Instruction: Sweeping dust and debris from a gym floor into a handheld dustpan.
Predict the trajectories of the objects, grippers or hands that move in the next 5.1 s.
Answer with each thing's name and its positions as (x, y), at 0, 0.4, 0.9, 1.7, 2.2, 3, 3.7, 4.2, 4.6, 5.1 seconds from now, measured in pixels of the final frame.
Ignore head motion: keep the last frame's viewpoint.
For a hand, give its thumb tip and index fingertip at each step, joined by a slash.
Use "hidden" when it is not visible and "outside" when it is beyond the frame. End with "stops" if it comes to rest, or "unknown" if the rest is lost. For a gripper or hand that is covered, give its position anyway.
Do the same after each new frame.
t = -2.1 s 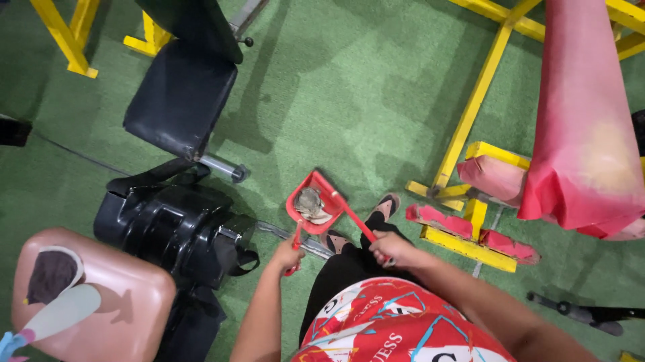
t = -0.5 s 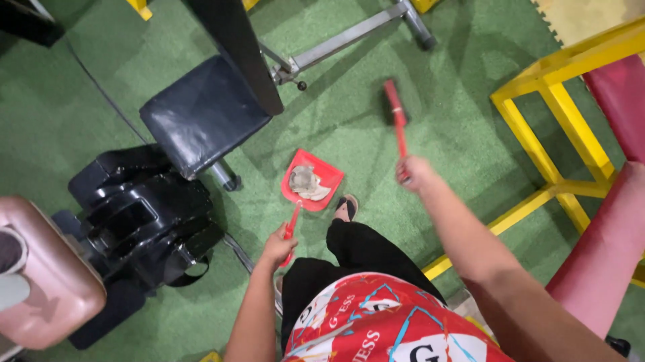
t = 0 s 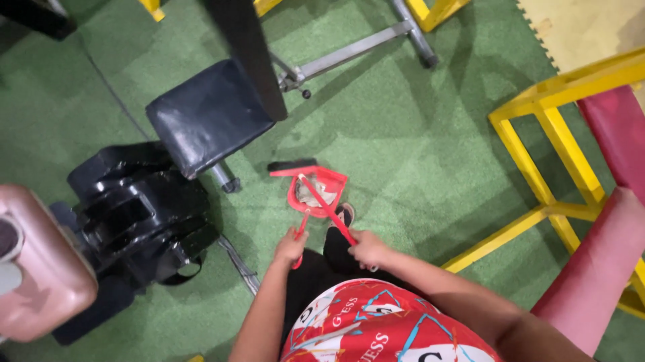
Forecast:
red long-handled dustpan: (316, 194) (305, 194) (302, 196) (321, 194) (322, 194) (383, 199) (408, 198) (416, 197) (417, 197) (444, 194)
small red broom with black bristles: (317, 197) (269, 196) (248, 210) (234, 172) (292, 200) (288, 170) (381, 216) (329, 155) (369, 218) (424, 182)
left hand: (307, 232)/(291, 224) (294, 218)/(293, 227) (250, 235)/(252, 231) (230, 201)/(229, 202) (292, 227)/(293, 225) (291, 201)/(290, 195) (378, 248)/(379, 239) (336, 194)/(331, 188) (371, 247)/(367, 239) (411, 218)/(405, 199)
right hand: (352, 250)/(347, 228) (290, 244)/(287, 235) (286, 241)/(286, 248) (342, 258)/(348, 270) (332, 261)/(343, 263) (400, 260)/(404, 259) (428, 258)/(432, 258) (435, 257)/(439, 259) (435, 258)/(439, 260) (468, 267)/(469, 269)

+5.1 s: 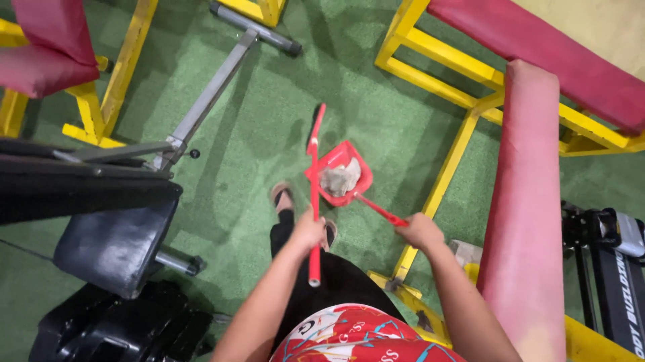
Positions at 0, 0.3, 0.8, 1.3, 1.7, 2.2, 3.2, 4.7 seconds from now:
red long-handled dustpan: (342, 176) (367, 130) (374, 72) (376, 57) (379, 58) (389, 57) (387, 70) (225, 62)
small red broom with black bristles: (314, 179) (309, 125) (312, 81) (368, 119) (342, 77) (362, 104) (373, 99) (251, 115)
left hand: (321, 218)/(309, 203) (313, 158)/(310, 150) (331, 116)/(319, 114) (374, 149)/(370, 150) (342, 106)/(338, 97) (376, 136)/(374, 140) (393, 120)/(391, 122) (285, 110)/(267, 120)
right hand: (396, 229)/(402, 228) (415, 181)/(420, 181) (412, 111)/(424, 116) (418, 101)/(426, 106) (420, 102)/(429, 108) (434, 101)/(441, 104) (449, 95)/(454, 101) (295, 61)/(293, 61)

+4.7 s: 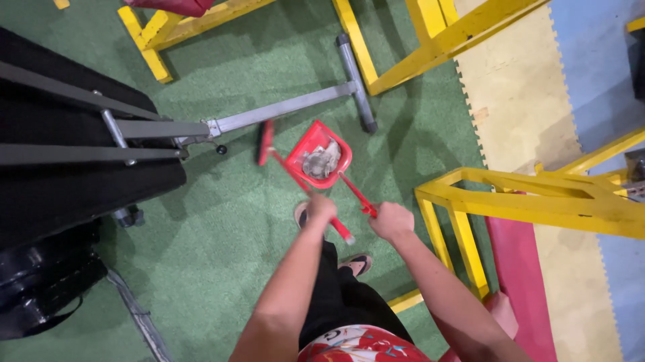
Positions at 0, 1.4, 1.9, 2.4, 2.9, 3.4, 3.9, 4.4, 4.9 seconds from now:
red long-handled dustpan: (321, 158) (335, 180) (342, 200) (337, 204) (333, 208) (286, 276) (227, 330) (219, 318) (215, 321)
small red broom with black bristles: (297, 179) (317, 188) (359, 204) (363, 215) (358, 251) (319, 287) (279, 265) (211, 210) (243, 298)
left hand: (327, 203)/(306, 193) (348, 211)/(337, 205) (379, 207)/(384, 214) (365, 219)/(376, 210) (371, 217)/(377, 217) (341, 296)/(345, 297) (286, 339)/(288, 336) (265, 340)/(270, 344) (247, 328)/(253, 330)
right hand: (372, 219)/(371, 210) (400, 208)/(398, 201) (386, 213)/(384, 208) (393, 230)/(395, 227) (398, 248)/(395, 255) (389, 275)/(372, 281) (328, 260)/(329, 258) (254, 223)/(242, 216) (311, 292)/(292, 277)

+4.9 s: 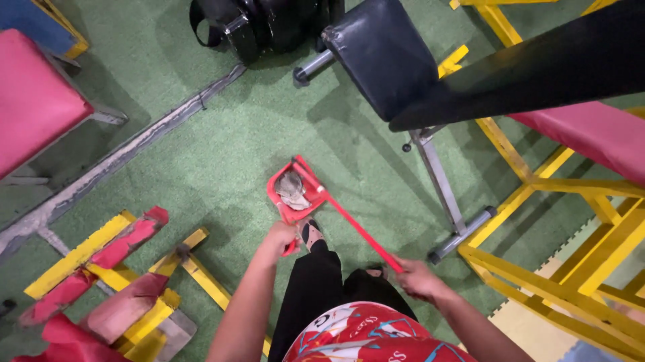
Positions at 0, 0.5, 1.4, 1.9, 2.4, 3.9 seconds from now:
red long-handled dustpan: (295, 192) (294, 194) (240, 163) (243, 125) (233, 109) (213, 99)
small red broom with black bristles: (345, 215) (371, 193) (348, 135) (356, 103) (282, 104) (264, 86)
left hand: (299, 225)/(299, 231) (296, 228)/(296, 234) (236, 211)/(236, 217) (231, 170)/(228, 177) (228, 152)/(226, 150) (228, 129)/(227, 132)
right hand: (397, 279)/(388, 254) (376, 242)/(374, 240) (372, 164)/(371, 160) (352, 126)/(353, 126) (328, 139)/(326, 129) (271, 144)/(277, 134)

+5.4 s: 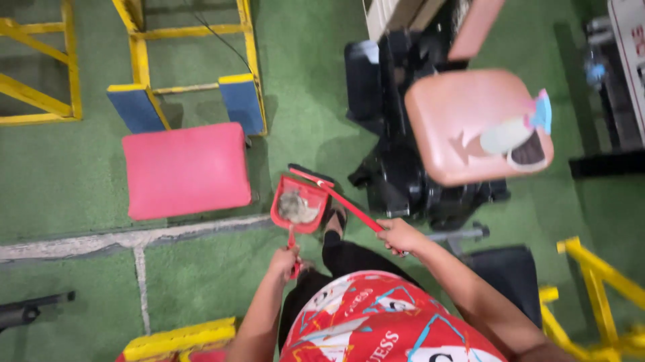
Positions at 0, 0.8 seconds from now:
red long-handled dustpan: (298, 207) (313, 196)
small red broom with black bristles: (348, 205) (355, 192)
left hand: (298, 245)/(300, 252) (318, 216)/(320, 222)
right hand: (378, 236)/(376, 220) (392, 213)/(382, 200)

